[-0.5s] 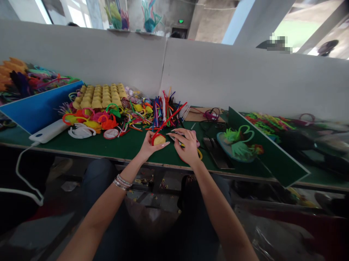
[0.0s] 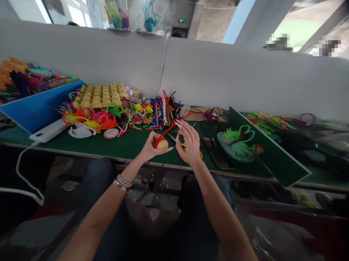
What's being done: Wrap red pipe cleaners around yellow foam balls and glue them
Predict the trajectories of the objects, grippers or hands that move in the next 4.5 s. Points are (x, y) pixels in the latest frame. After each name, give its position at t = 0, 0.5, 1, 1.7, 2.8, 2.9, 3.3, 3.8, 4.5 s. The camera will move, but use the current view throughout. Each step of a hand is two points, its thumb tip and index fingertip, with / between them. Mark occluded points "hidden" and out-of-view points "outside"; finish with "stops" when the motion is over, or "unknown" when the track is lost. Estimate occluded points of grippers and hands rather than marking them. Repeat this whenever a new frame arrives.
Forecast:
red pipe cleaner: (171, 128) (165, 145) (165, 148) (164, 147) (163, 148) stops
left hand: (170, 150)/(158, 140) (172, 157)/(163, 143) (170, 159)/(166, 145) (171, 157)/(163, 141) (171, 158)/(165, 142) (170, 158)/(164, 143) (168, 158)/(165, 144) stops
right hand: (178, 139)/(176, 125) (172, 139)/(172, 140) (172, 143)/(174, 138) (170, 142)/(175, 140) (171, 143)/(171, 138) (168, 148)/(168, 141) (165, 156)/(164, 145) (166, 154)/(163, 147) (167, 154)/(165, 149)

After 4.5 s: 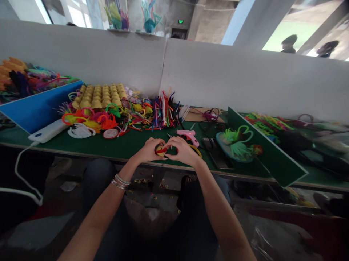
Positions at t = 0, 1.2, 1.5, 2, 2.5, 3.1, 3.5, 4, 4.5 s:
right hand: (166, 154)/(164, 149) (167, 150)/(165, 145) (169, 147)/(167, 140) (167, 150)/(165, 146) (167, 149)/(164, 147) stops

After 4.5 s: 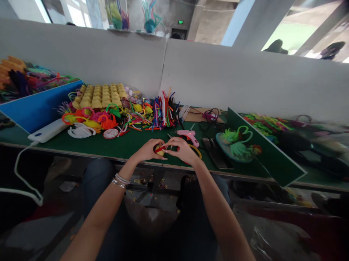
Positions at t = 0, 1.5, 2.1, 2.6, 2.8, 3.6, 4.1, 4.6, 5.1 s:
yellow foam ball: (160, 151) (160, 151) (160, 149) (156, 142) (153, 140) (150, 139) (150, 138) (151, 140) (153, 141)
red pipe cleaner: (160, 149) (161, 148) (161, 147) (169, 131) (167, 130) (164, 132) (169, 125) (168, 133) (171, 131)
left hand: (167, 159)/(166, 147) (166, 159)/(165, 145) (166, 159)/(164, 141) (159, 147)/(156, 131) (156, 144)/(155, 129) (150, 142)/(154, 127) (146, 135)/(153, 129) (150, 138)/(155, 130) (153, 140)/(154, 131)
right hand: (165, 150)/(162, 147) (165, 150)/(163, 148) (167, 148)/(165, 143) (185, 132)/(183, 127) (184, 133)/(181, 127) (182, 135)/(184, 131) (170, 144)/(169, 144) (169, 144)/(166, 143) (168, 144)/(165, 142)

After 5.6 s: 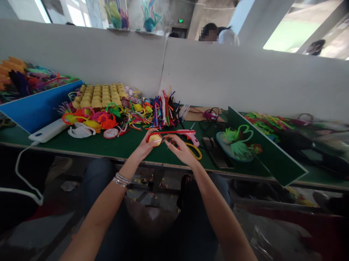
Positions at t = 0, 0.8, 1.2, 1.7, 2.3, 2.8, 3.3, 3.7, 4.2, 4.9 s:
yellow foam ball: (155, 140) (158, 142) (156, 140) (157, 141) (158, 144) (158, 141) (160, 137) (162, 140) stops
red pipe cleaner: (168, 133) (167, 133) (162, 132) (162, 133) (164, 137) (169, 133) (177, 126) (180, 132) (180, 131) (182, 134)
left hand: (158, 141)/(156, 131) (164, 147)/(158, 133) (165, 146)/(155, 131) (164, 147)/(156, 133) (165, 151)/(160, 135) (163, 144)/(158, 133) (162, 143)/(161, 131) (165, 145)/(165, 133) stops
right hand: (167, 142)/(164, 139) (165, 146)/(162, 139) (167, 144)/(164, 137) (169, 140)/(168, 135) (167, 142)/(167, 140) (168, 140)/(167, 138) (170, 139)/(169, 135) (170, 137)/(173, 137) (170, 138)/(172, 140) (170, 140)/(172, 144)

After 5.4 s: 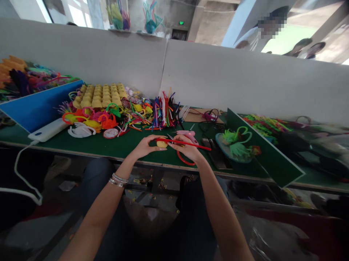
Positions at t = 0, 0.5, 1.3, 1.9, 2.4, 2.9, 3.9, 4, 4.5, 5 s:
left hand: (163, 149)/(165, 137) (164, 152)/(165, 141) (163, 154)/(166, 144) (164, 154)/(166, 144) (164, 152)/(165, 143) (163, 151)/(164, 141) stops
right hand: (171, 143)/(173, 143) (169, 146)/(171, 148) (168, 148)/(170, 149) (169, 148)/(171, 150) (169, 146)/(172, 148) stops

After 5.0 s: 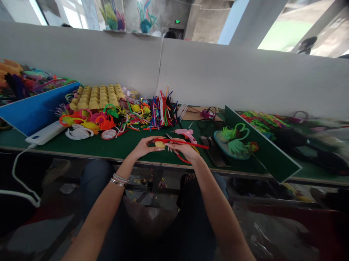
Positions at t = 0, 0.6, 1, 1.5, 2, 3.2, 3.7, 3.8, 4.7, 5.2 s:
red pipe cleaner: (178, 142) (178, 138) (178, 142) (176, 143) (177, 137) (164, 143) (165, 145) (165, 146) (165, 145) (168, 141)
right hand: (168, 144)/(171, 147) (168, 143)/(171, 146) (168, 144)/(172, 147) (167, 144)/(172, 147) (166, 153)/(166, 152) (164, 147)/(163, 141) (164, 148)/(163, 142) (164, 149)/(164, 143) (164, 148)/(164, 143) (168, 144)/(169, 136)

